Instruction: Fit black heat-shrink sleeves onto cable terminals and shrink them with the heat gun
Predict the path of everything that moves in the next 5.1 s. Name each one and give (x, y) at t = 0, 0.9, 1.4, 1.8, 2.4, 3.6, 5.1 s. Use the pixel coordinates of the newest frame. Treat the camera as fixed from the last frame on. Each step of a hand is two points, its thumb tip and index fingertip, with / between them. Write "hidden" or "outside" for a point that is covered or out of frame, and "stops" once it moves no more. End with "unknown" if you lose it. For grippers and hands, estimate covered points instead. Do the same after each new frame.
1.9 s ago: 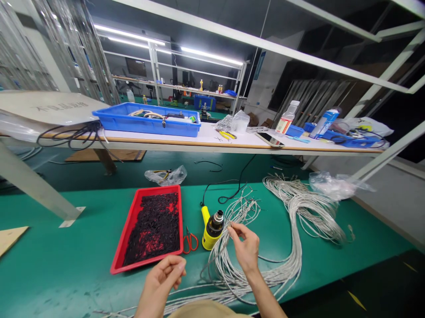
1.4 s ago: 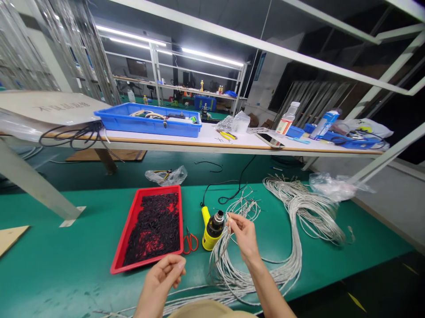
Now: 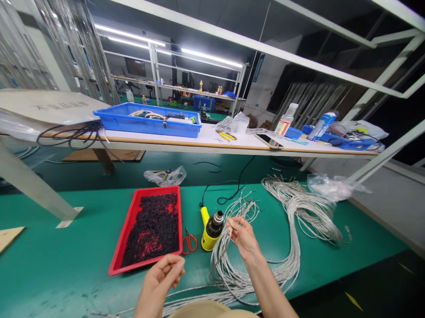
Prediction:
right hand: (229, 219)/(233, 222) (233, 221)/(236, 224) (232, 219)/(236, 223) (228, 218)/(232, 220) (226, 223)/(229, 218) (224, 224)/(222, 224) (224, 221)/(226, 220)

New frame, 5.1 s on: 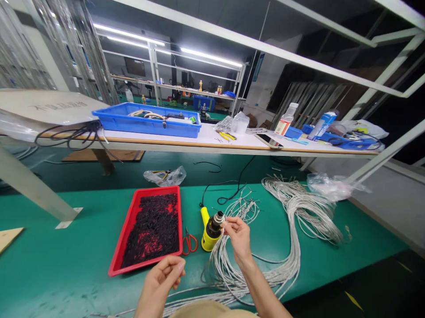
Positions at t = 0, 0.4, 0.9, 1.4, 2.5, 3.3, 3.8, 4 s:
white cable with terminal: (218, 244) (218, 243) (223, 245) (225, 245) hidden (241, 231) hidden hidden
left hand: (187, 262)/(184, 266) (186, 262)/(184, 266) (185, 263)/(184, 266) (184, 262)/(184, 265) (185, 262)/(184, 264) (160, 260)/(158, 260) (140, 306)/(144, 311) (143, 304)/(145, 311)

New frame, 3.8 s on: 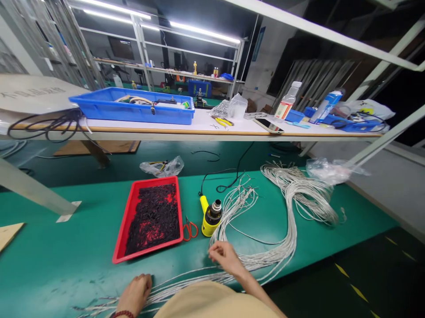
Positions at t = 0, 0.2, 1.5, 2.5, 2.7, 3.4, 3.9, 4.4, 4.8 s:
white cable with terminal: hidden hidden (110, 308) (148, 257) (156, 261) (165, 264) (168, 264) (186, 260) (189, 271)
left hand: (146, 288)/(150, 291) (148, 286)/(151, 292) (118, 292)/(116, 299) (153, 257)/(154, 259) (163, 259)/(163, 254) (172, 260)/(171, 252) (173, 259)/(169, 261) (170, 254)/(170, 252) (144, 232)/(141, 230)
right hand: (210, 252)/(209, 254) (202, 267)/(196, 261) (172, 285)/(164, 263) (164, 260)/(161, 250) (165, 254)/(155, 246) (172, 247)/(165, 243) (176, 259)/(169, 257) (187, 256)/(187, 247) (189, 264)/(188, 257)

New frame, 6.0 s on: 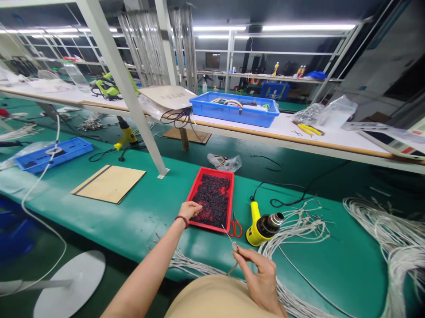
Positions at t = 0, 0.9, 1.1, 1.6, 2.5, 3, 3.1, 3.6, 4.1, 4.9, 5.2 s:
white cable with terminal: (236, 261) (232, 256) (232, 256) (232, 255) (231, 255) (233, 253) (233, 253) (236, 257) (238, 257) (289, 251) (264, 262)
black heat-shrink sleeve: (201, 208) (215, 225) (216, 225) (216, 226) (217, 227) (220, 231) (221, 231) (231, 239) (233, 239) (300, 234) (260, 242)
left hand: (201, 203)/(202, 204) (218, 221)/(213, 214) (219, 221)/(214, 214) (219, 220)/(214, 213) (219, 220)/(214, 214) (221, 223)/(216, 211) (223, 224)/(218, 215) (234, 235)/(227, 234) (235, 236)/(229, 233) (238, 234)/(235, 234) (250, 232)/(252, 231)
right hand: (237, 256)/(234, 250) (238, 261)/(231, 254) (238, 261)/(231, 254) (238, 260)/(230, 253) (238, 261)/(230, 254) (238, 258)/(231, 251) (238, 258)/(231, 250) (239, 256)/(234, 249) (240, 257)/(236, 250) (297, 239)/(293, 235) (267, 254)/(262, 246)

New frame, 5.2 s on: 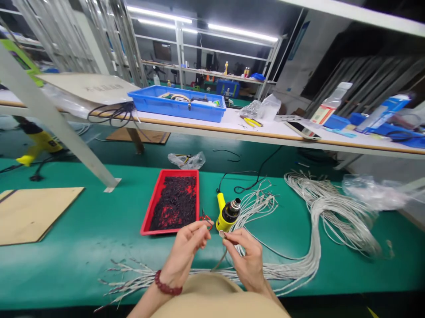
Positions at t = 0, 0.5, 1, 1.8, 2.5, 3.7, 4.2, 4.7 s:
white cable with terminal: (224, 249) (219, 251) (238, 236) (238, 230) (239, 232) (240, 235) (240, 236) (243, 237)
black heat-shrink sleeve: (220, 232) (214, 234) (245, 216) (241, 206) (242, 208) (246, 214) (246, 210) (246, 208)
left hand: (209, 226)/(212, 224) (211, 230)/(211, 235) (208, 231)/(210, 232) (206, 233)/(204, 235) stops
right hand: (227, 240)/(222, 235) (223, 243)/(217, 238) (245, 223)/(243, 219) (246, 212)/(243, 210) (248, 216)/(245, 214) (250, 221)/(246, 219) (245, 214)/(244, 212) (245, 214)/(246, 214)

